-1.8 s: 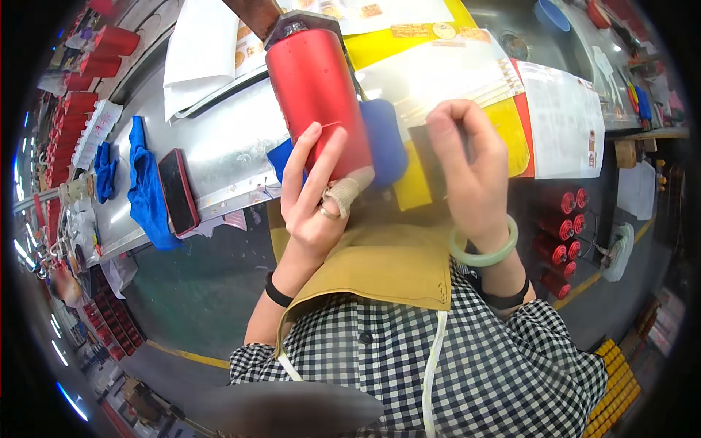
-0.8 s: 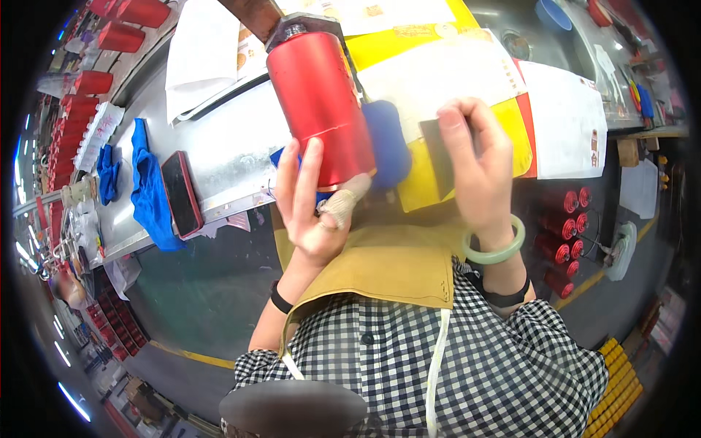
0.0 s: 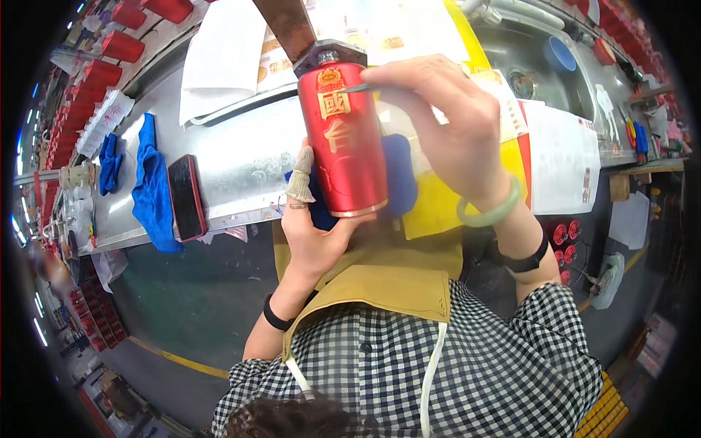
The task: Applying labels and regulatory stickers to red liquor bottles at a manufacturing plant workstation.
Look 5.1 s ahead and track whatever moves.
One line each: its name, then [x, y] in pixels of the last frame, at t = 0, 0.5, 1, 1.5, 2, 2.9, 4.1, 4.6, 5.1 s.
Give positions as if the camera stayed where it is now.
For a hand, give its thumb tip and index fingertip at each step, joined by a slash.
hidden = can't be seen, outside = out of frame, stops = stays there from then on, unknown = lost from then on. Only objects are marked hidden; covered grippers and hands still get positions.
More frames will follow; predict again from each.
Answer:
clear decal strip with gold medallion: [473, 73] [473, 73] [473, 73] [473, 73] [473, 73] [481, 54] [417, 56] [355, 181] [360, 177]
left hand: [372, 210]/[309, 148] [356, 204]/[310, 146] [371, 207]/[308, 141] [372, 211]/[292, 138] [374, 158]/[329, 91] [245, 134]/[263, 86] [376, 45]/[403, 40] [308, 191]/[304, 172] [312, 175]/[306, 141]
right hand: [399, 95]/[384, 76] [385, 100]/[371, 84] [360, 129]/[339, 116] [349, 181]/[328, 178] [484, 35]/[497, 40] [509, 49]/[520, 49] [462, 27]/[459, 50] [395, 177]/[402, 176] [388, 168]/[394, 168]

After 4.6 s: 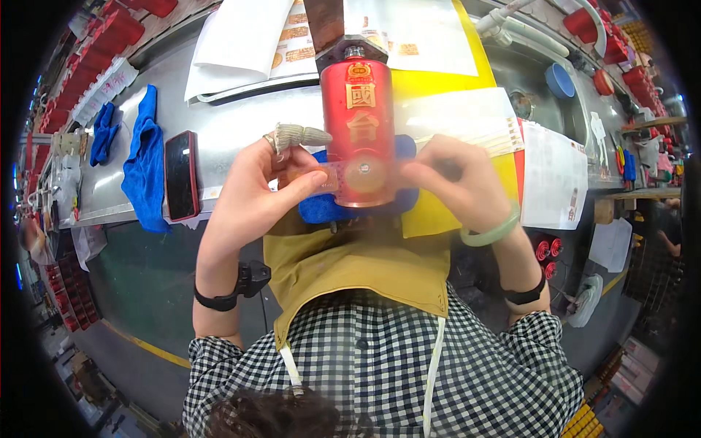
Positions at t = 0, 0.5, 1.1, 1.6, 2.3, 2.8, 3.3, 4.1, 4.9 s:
left hand: [320, 177]/[317, 158] [322, 163]/[318, 130] [328, 167]/[317, 134] [330, 168]/[320, 132] [328, 167]/[319, 132] [329, 166]/[320, 132] [330, 167]/[321, 132] [332, 168]/[317, 133] [360, 223]/[330, 151]
right hand: [406, 173]/[411, 174] [397, 165]/[401, 167] [396, 163]/[397, 167] [396, 164]/[396, 167] [396, 163]/[396, 168] [397, 164]/[397, 168] [398, 164]/[397, 167] [426, 130]/[405, 112] [365, 205]/[404, 118]

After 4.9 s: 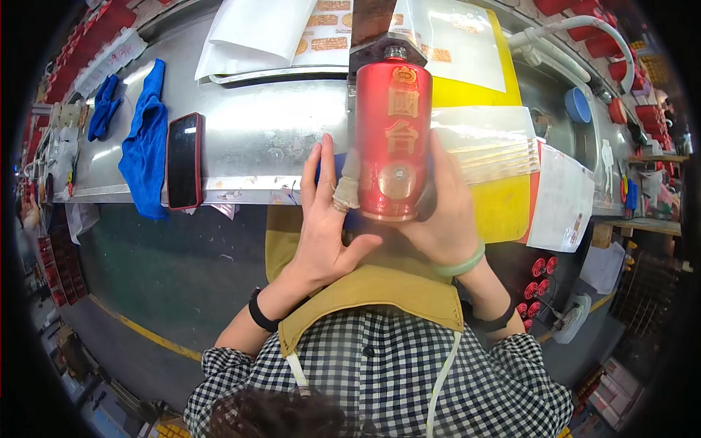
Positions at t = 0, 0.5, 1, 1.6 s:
clear decal strip with gold medallion: [396, 181] [378, 174] stops
left hand: [380, 235]/[353, 155] [388, 212]/[349, 139] [390, 207]/[359, 130] [385, 207]/[351, 130]
right hand: [382, 213]/[434, 130] [384, 217]/[431, 129] [412, 173]/[421, 140] [403, 177]/[413, 138]

